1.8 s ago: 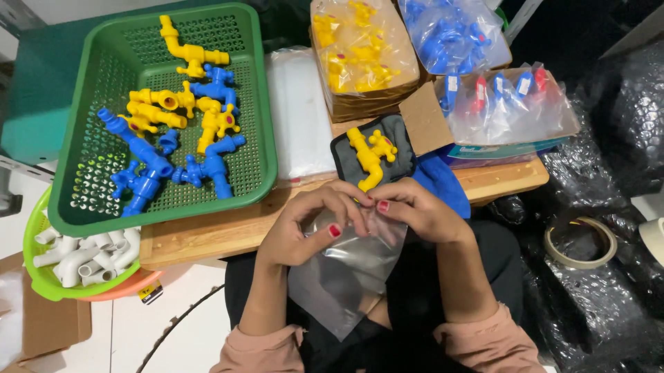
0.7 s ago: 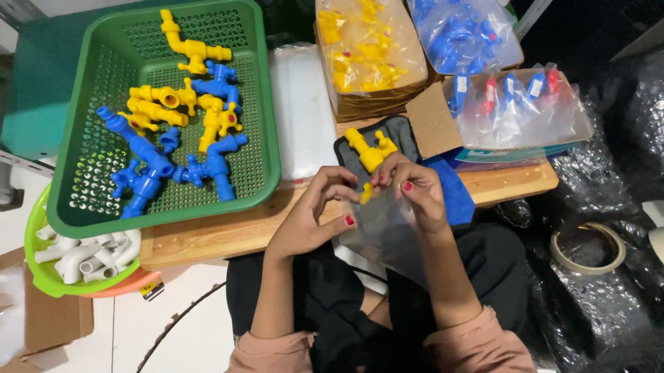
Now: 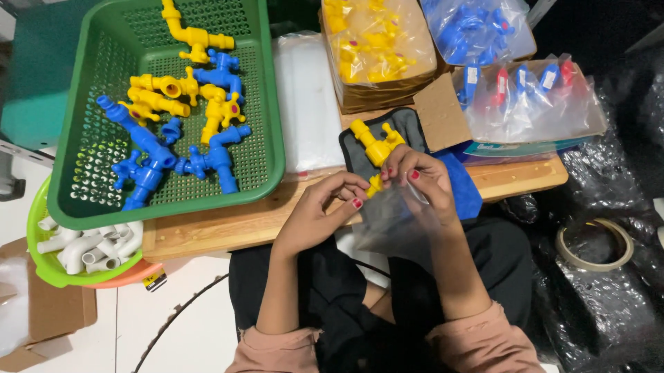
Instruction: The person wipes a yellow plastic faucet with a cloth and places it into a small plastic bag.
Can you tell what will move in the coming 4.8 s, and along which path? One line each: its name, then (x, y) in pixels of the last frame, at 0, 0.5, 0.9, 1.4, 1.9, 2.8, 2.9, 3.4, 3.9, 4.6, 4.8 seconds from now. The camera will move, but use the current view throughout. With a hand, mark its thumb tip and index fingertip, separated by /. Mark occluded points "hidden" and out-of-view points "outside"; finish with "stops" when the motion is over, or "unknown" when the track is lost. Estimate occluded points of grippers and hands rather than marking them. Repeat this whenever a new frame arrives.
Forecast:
yellow plastic faucet: (377, 150) (377, 150) (377, 150) (380, 162) (388, 158) (379, 177) (378, 180) (367, 184) (362, 188) (360, 192) (354, 195)
small clear plastic bag: (394, 226) (387, 227) (371, 228) (368, 228) (367, 234) (358, 236) (358, 232) (358, 231) (358, 241) (343, 261) (343, 258)
left hand: (362, 200)/(369, 184) (349, 190)/(356, 190) (349, 195)/(360, 201) (357, 202)/(366, 209) (361, 212)/(367, 221) (354, 202)/(362, 210) (355, 202)/(361, 210) (348, 195)/(356, 202) (346, 195)/(353, 202) (335, 183)/(341, 186) (338, 185)/(344, 189)
right hand: (411, 172)/(406, 186) (405, 165)/(383, 153) (407, 167)/(401, 117) (387, 168)/(385, 140) (403, 158)/(413, 134) (394, 177)/(402, 148) (391, 180)/(402, 149) (386, 191)/(391, 162) (382, 196)/(388, 168) (377, 197)/(379, 172) (368, 206)/(369, 174)

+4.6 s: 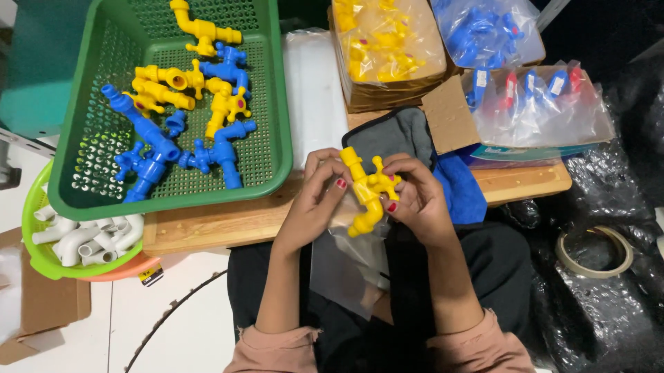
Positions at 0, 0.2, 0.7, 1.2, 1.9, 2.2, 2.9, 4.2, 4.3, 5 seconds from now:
yellow plastic faucet: (367, 191) (361, 193) (340, 193) (341, 194) (342, 201) (342, 203) (329, 218) (375, 230) (378, 232) (386, 237)
small clear plastic bag: (349, 259) (349, 256) (347, 248) (351, 249) (350, 265) (356, 263) (310, 282) (373, 247) (377, 247) (386, 262)
left hand: (343, 181)/(349, 184) (346, 183)/(351, 187) (318, 171)/(323, 173) (322, 168)/(330, 175) (315, 174)/(320, 176) (312, 173)/(316, 178) (318, 181)/(316, 183) (360, 222)/(363, 227) (358, 225)/(366, 227) (362, 205)/(371, 211)
right hand: (383, 196)/(386, 171) (374, 204)/(376, 173) (370, 204)/(373, 175) (378, 198)/(378, 191) (376, 197)/(375, 188) (378, 190)/(376, 189) (368, 209)/(370, 211) (401, 231)/(404, 232) (408, 238)/(412, 238) (418, 248)/(415, 246)

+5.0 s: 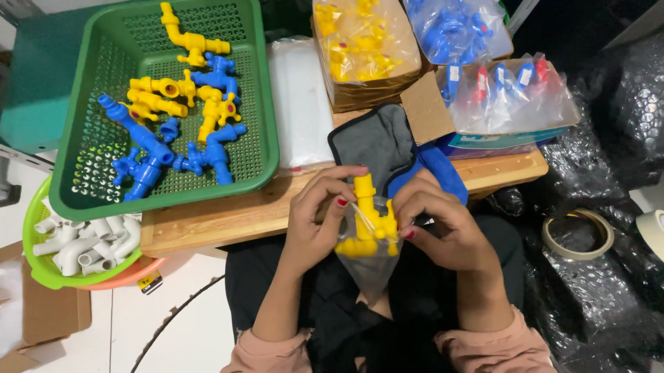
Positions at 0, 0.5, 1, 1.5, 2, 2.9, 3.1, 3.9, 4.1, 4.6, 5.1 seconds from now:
yellow plastic faucet: (367, 223) (361, 209) (370, 215) (367, 234) (372, 243) (354, 200) (350, 196) (350, 210) (354, 211) (388, 238) (380, 243)
small clear plastic bag: (368, 247) (362, 239) (368, 248) (366, 244) (373, 236) (347, 174) (336, 177) (334, 206) (337, 205) (362, 222) (363, 238)
left hand: (343, 193)/(353, 201) (335, 185)/(346, 193) (352, 187)/(363, 194) (342, 188)/(354, 198) (352, 224)/(356, 220) (362, 207)/(349, 183) (366, 205)/(338, 173) (341, 191)/(306, 176) (326, 196)/(313, 184) (299, 191)/(282, 198) (337, 225)/(319, 202)
right hand: (397, 232)/(396, 232) (387, 216)/(386, 218) (390, 242)/(379, 245) (388, 223)/(372, 225) (403, 219)/(390, 234) (383, 226)/(395, 141) (365, 209)/(368, 159) (348, 234)/(353, 188) (358, 232)/(358, 184) (394, 239)/(384, 198) (392, 253)/(378, 211)

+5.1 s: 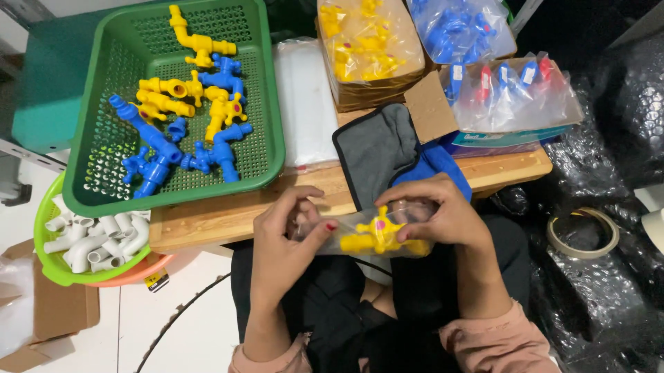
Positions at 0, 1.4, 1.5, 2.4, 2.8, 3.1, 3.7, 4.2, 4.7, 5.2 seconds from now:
yellow plastic faucet: (382, 237) (375, 226) (365, 215) (343, 158) (342, 165) (348, 170) (349, 179) (350, 179) (350, 170) (362, 131)
small clear plastic bag: (365, 232) (375, 206) (366, 199) (356, 174) (353, 171) (355, 172) (351, 173) (355, 172) (354, 169) (365, 133)
left hand: (339, 219)/(321, 197) (369, 205)/(366, 196) (358, 192)/(359, 185) (351, 199)/(360, 191) (342, 205)/(346, 197) (341, 210)/(350, 209) (336, 194)/(326, 179) (346, 206)/(360, 178) (342, 181)/(340, 156) (347, 130)/(345, 132)
right hand: (394, 247)/(380, 206) (386, 194)/(388, 185) (366, 213)/(372, 186) (363, 177)/(358, 174) (372, 195)/(367, 193) (383, 196)/(371, 193) (376, 163)/(376, 167) (379, 157)/(376, 160) (352, 188)/(356, 141) (371, 152)/(378, 96)

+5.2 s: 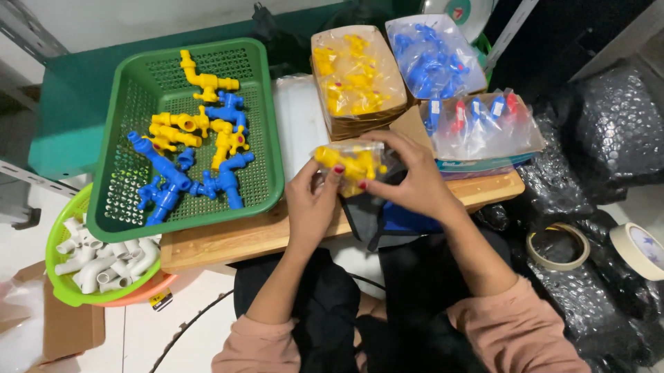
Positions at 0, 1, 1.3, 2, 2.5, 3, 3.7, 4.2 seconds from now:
yellow plastic faucet: (351, 166) (357, 35) (348, 36) (342, 33) (337, 27) (335, 32) (333, 42) (337, 30)
small clear plastic bag: (353, 168) (354, 31) (345, 31) (341, 28) (336, 24) (334, 28) (330, 42) (336, 27)
left hand: (337, 165)/(336, 166) (333, 41)/(322, 30) (333, 50)/(326, 41) (346, 66)/(343, 62) (353, 68)/(351, 67) stops
right hand: (358, 184)/(363, 137) (352, 20)/(349, 26) (344, 22)/(338, 27) (336, 22)/(330, 20) (337, 33)/(327, 4) (337, 39)/(328, 13) (338, 57)/(327, 36) (338, 35)/(336, 11)

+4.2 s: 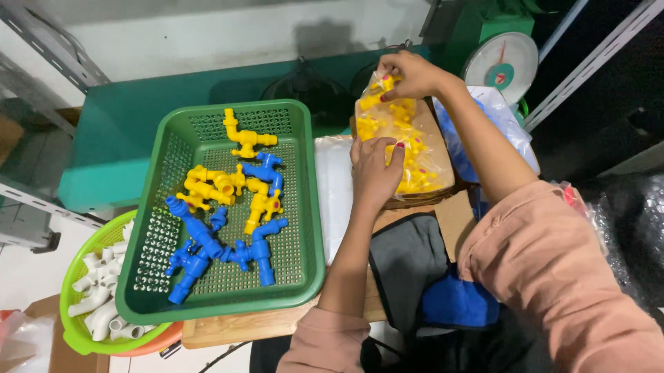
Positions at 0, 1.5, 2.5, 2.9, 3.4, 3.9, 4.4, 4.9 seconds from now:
yellow plastic faucet: (218, 178) (218, 178) (218, 178) (218, 178) (218, 178) (209, 181) (261, 226) (353, 254)
left hand: (399, 147)/(397, 144) (398, 146)/(394, 142) (301, 200)/(290, 183) (201, 219)/(205, 202) (202, 202)/(194, 182) (202, 206)/(192, 190) (226, 217)/(230, 183) (344, 234)/(354, 204)
right hand: (382, 101)/(383, 78) (386, 83)/(387, 50) (327, 247)/(311, 215) (256, 239)/(246, 224) (244, 203)/(240, 186) (224, 196)/(219, 180) (256, 275)/(262, 257) (351, 317)/(365, 296)

